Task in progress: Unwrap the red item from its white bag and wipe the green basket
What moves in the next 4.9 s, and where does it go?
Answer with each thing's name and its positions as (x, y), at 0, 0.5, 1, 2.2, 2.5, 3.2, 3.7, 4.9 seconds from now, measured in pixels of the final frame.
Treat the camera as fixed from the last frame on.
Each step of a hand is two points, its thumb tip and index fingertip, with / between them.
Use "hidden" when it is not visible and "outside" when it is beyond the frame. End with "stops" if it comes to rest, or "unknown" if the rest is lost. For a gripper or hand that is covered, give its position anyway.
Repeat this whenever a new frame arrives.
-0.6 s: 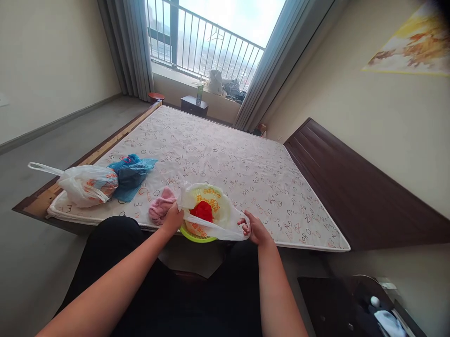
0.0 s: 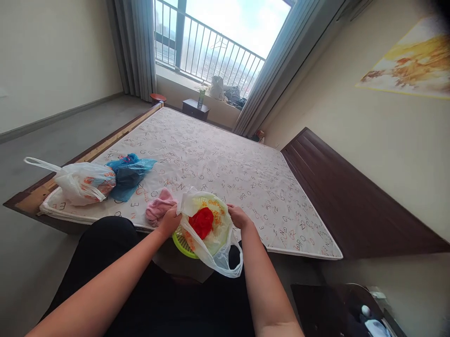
white plastic bag with red item: (208, 227) (208, 236) (208, 236) (207, 218) (206, 212) (218, 207) (221, 200) (225, 227)
left hand: (182, 213)/(188, 211) (188, 217)/(191, 221) (189, 215)/(194, 216) (184, 208)/(188, 204) (181, 207)/(185, 204) (192, 196)/(190, 197) (187, 178)/(187, 177) (226, 219)/(215, 229)
right hand: (221, 208)/(220, 209) (215, 205)/(212, 206) (209, 198)/(210, 202) (225, 202)/(227, 205) (235, 200)/(234, 200) (244, 221)/(245, 223) (272, 218)/(264, 215) (228, 218)/(222, 213)

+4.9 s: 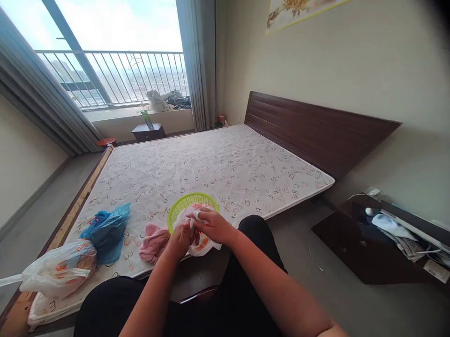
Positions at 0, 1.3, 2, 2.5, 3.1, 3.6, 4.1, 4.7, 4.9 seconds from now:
white plastic bag with red item: (198, 232) (195, 227) (194, 226) (196, 229) (196, 233) (192, 231) (190, 237) (196, 233) (197, 234)
left hand: (195, 225)/(195, 239) (159, 218)/(160, 226) (158, 223)/(159, 230) unknown
right hand: (194, 224)/(188, 222) (242, 198)/(233, 200) (216, 207)/(217, 202) (199, 221)/(197, 218) (199, 213)/(198, 210) (194, 230)/(191, 229) (198, 225)/(197, 229) stops

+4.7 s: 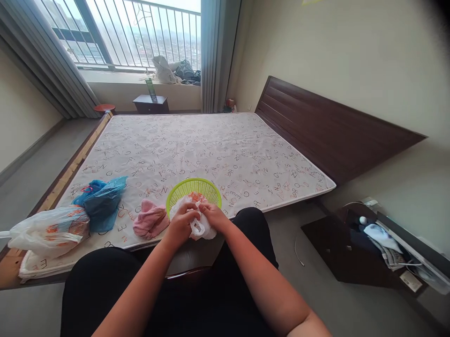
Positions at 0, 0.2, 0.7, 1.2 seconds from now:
white plastic bag with red item: (194, 216) (195, 217) (201, 201) (193, 205)
left hand: (198, 219)/(200, 221) (198, 219)/(203, 219) (185, 225)/(193, 226) (180, 218)/(185, 213)
right hand: (197, 206)/(195, 212) (198, 207)/(195, 211) (240, 185)/(241, 192) (221, 196)/(222, 196)

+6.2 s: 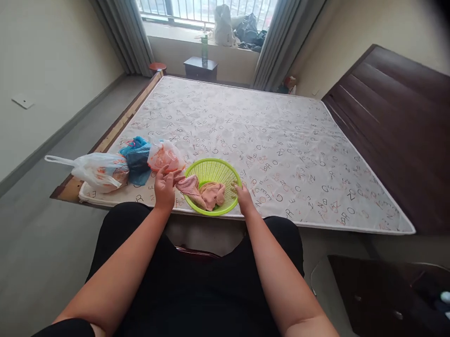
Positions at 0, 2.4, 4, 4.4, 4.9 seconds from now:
green plastic basket: (212, 186) (220, 215) (217, 221) (221, 214) (222, 212)
pink cloth: (202, 193) (214, 206) (220, 206) (221, 204) (224, 198)
left hand: (173, 172)/(169, 165) (200, 212)/(204, 213) (199, 214)/(199, 218) (203, 210)/(203, 216) (207, 206)/(205, 214)
right hand: (235, 186)/(232, 183) (219, 197)/(216, 196) (220, 198)/(224, 195) (216, 211)/(213, 200) unknown

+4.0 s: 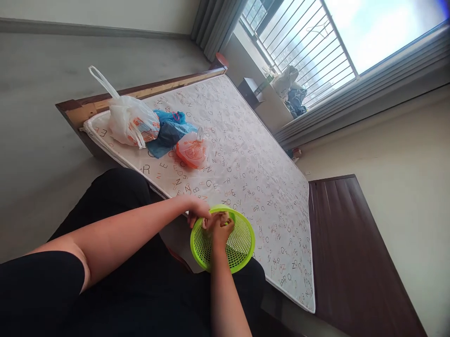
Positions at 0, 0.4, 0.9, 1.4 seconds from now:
green plastic basket: (223, 240) (227, 235) (229, 233) (233, 215)
pink cloth: (217, 221) (216, 218) (228, 218) (244, 218)
left hand: (209, 224)/(205, 226) (212, 220)/(208, 225) (218, 220)/(211, 224) (223, 201)/(220, 201)
right hand: (222, 215)/(224, 213) (208, 221)/(211, 210) unknown

